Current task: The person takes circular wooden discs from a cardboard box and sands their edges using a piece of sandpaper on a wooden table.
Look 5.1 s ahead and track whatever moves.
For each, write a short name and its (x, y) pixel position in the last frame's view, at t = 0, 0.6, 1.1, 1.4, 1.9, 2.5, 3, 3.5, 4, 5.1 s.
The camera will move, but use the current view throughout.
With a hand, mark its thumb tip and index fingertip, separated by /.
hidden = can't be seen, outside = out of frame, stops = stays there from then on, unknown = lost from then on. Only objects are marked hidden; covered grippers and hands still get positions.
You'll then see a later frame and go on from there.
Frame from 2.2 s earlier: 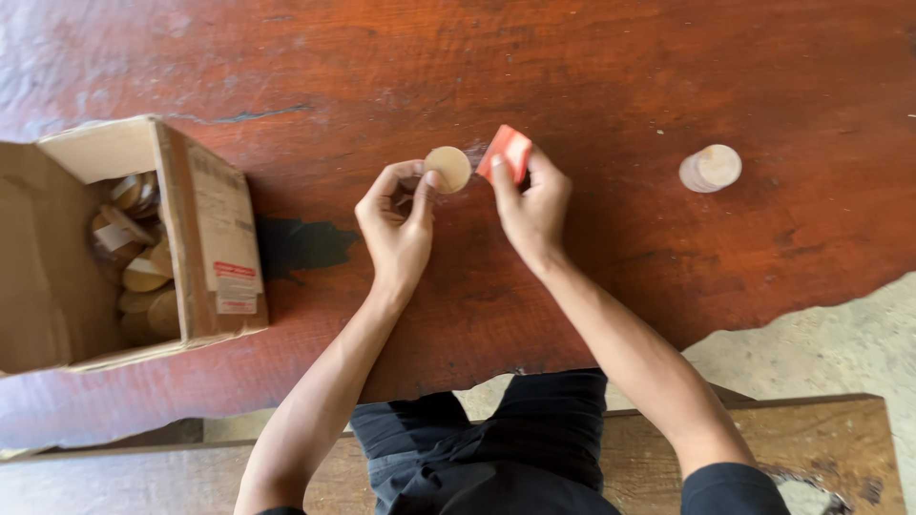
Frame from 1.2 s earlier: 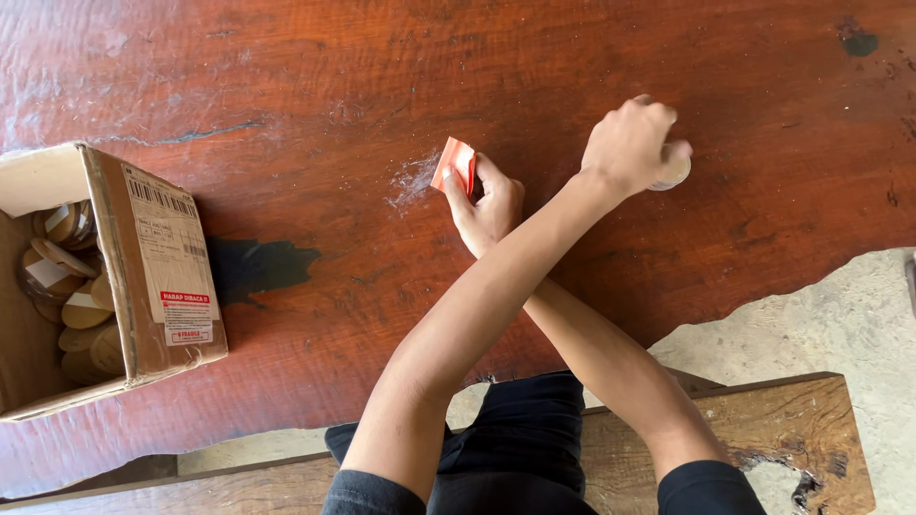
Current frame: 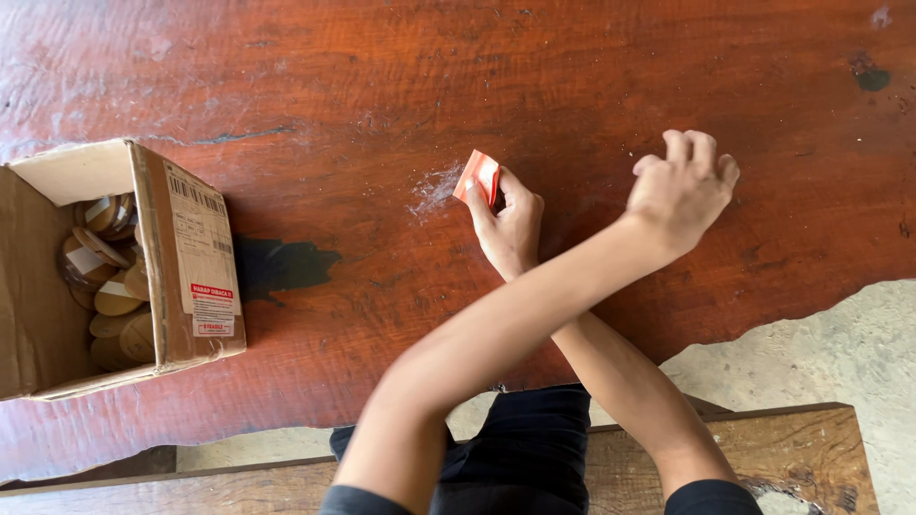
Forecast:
folded orange sandpaper: (478, 177) (478, 178) (478, 180) (478, 181) (473, 180) (465, 183) (469, 182) (486, 172) (486, 180) (462, 199)
round wooden disc: hidden hidden hidden hidden (112, 296) (57, 276) (63, 248) (392, 190) (429, 192) (430, 194)
left hand: (677, 200)/(716, 166) (66, 252)/(88, 251) (136, 269)/(140, 249) (144, 284)/(123, 256) (68, 318)/(79, 276) (27, 276)/(40, 256) (81, 253)/(44, 251) (382, 200)/(385, 197) (416, 199)/(420, 196) (426, 202)/(427, 207)
right hand: (473, 181)/(487, 207) (473, 183)/(487, 212) (474, 185)/(485, 211) (472, 183)/(485, 211) (467, 185)/(486, 213) (463, 184)/(478, 212) (466, 184)/(480, 212) (482, 179)/(483, 188) (479, 181)/(480, 195) (453, 201)/(462, 214)

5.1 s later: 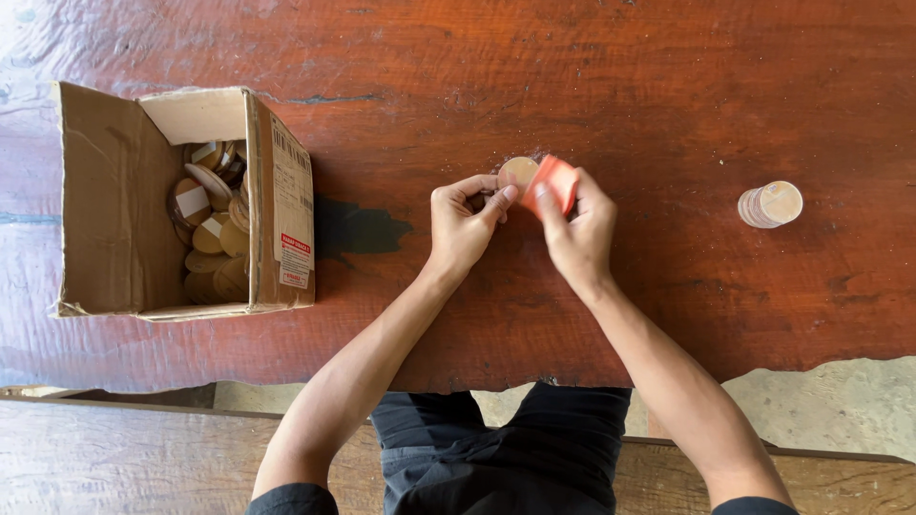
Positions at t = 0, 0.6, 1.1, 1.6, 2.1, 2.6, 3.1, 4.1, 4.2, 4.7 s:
folded orange sandpaper: (551, 186) (555, 182) (548, 185) (533, 195) (540, 192) (553, 185) (563, 179) (536, 191) (546, 185) (562, 177)

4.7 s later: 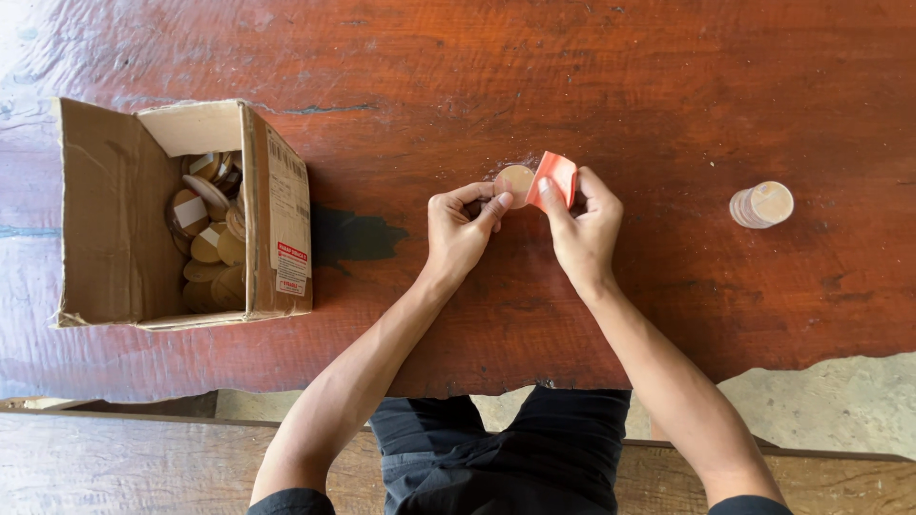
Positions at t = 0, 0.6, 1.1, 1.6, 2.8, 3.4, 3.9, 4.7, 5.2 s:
folded orange sandpaper: (552, 182) (530, 194) (534, 191) (551, 184) (557, 177) (530, 193) (543, 184) (531, 192) (551, 179)
right hand: (541, 181)/(553, 206) (527, 188)/(542, 212) (528, 190)/(543, 211) (541, 184)/(551, 206) (545, 178)/(559, 197) (528, 191)/(542, 208) (532, 184)/(547, 203) (525, 192)/(542, 212) (538, 181)/(554, 202)

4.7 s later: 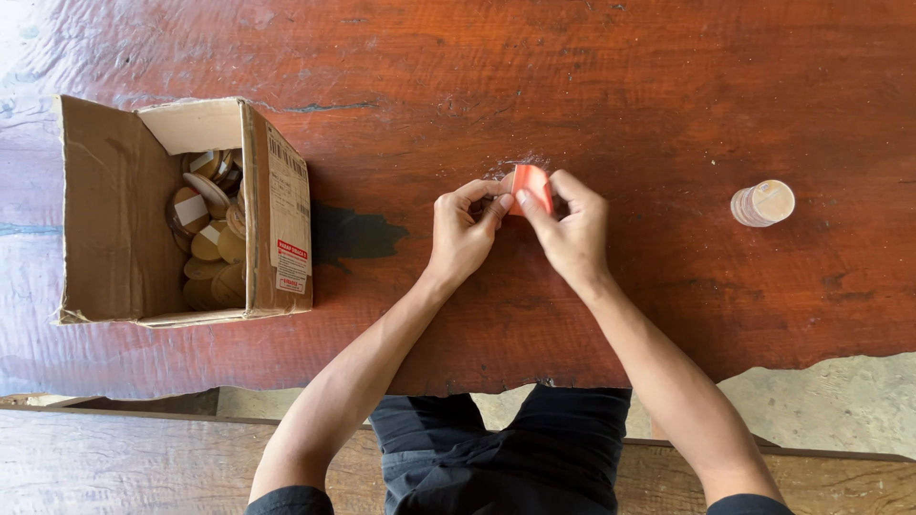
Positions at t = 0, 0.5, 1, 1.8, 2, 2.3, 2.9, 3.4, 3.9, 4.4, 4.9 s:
folded orange sandpaper: (531, 189) (551, 176) (553, 175) (554, 175) (531, 191) (537, 181) (533, 184) (543, 176) (522, 195) (520, 198) (534, 185)
round wooden disc: (511, 189) (521, 194) (522, 195) (523, 197) (521, 205) (521, 203) (523, 207) (526, 204) (522, 215) stops
left hand: (508, 196)/(513, 198) (511, 199)/(516, 198) (512, 197)/(515, 199) (512, 198)/(516, 205) (513, 200)/(519, 205) (514, 202)/(520, 207) (517, 205)/(519, 210) (517, 204)/(519, 209) (520, 208)/(517, 216) (518, 215)/(511, 217) (515, 215)/(513, 212)
right hand: (525, 189)/(542, 209) (537, 178)/(554, 199) (542, 177)/(557, 190) (544, 177)/(559, 187) (524, 190)/(540, 194) (531, 188)/(546, 191) (526, 188)/(540, 187) (540, 180)/(552, 182) (526, 195)/(535, 189) (520, 200)/(529, 196) (531, 193)/(540, 187)

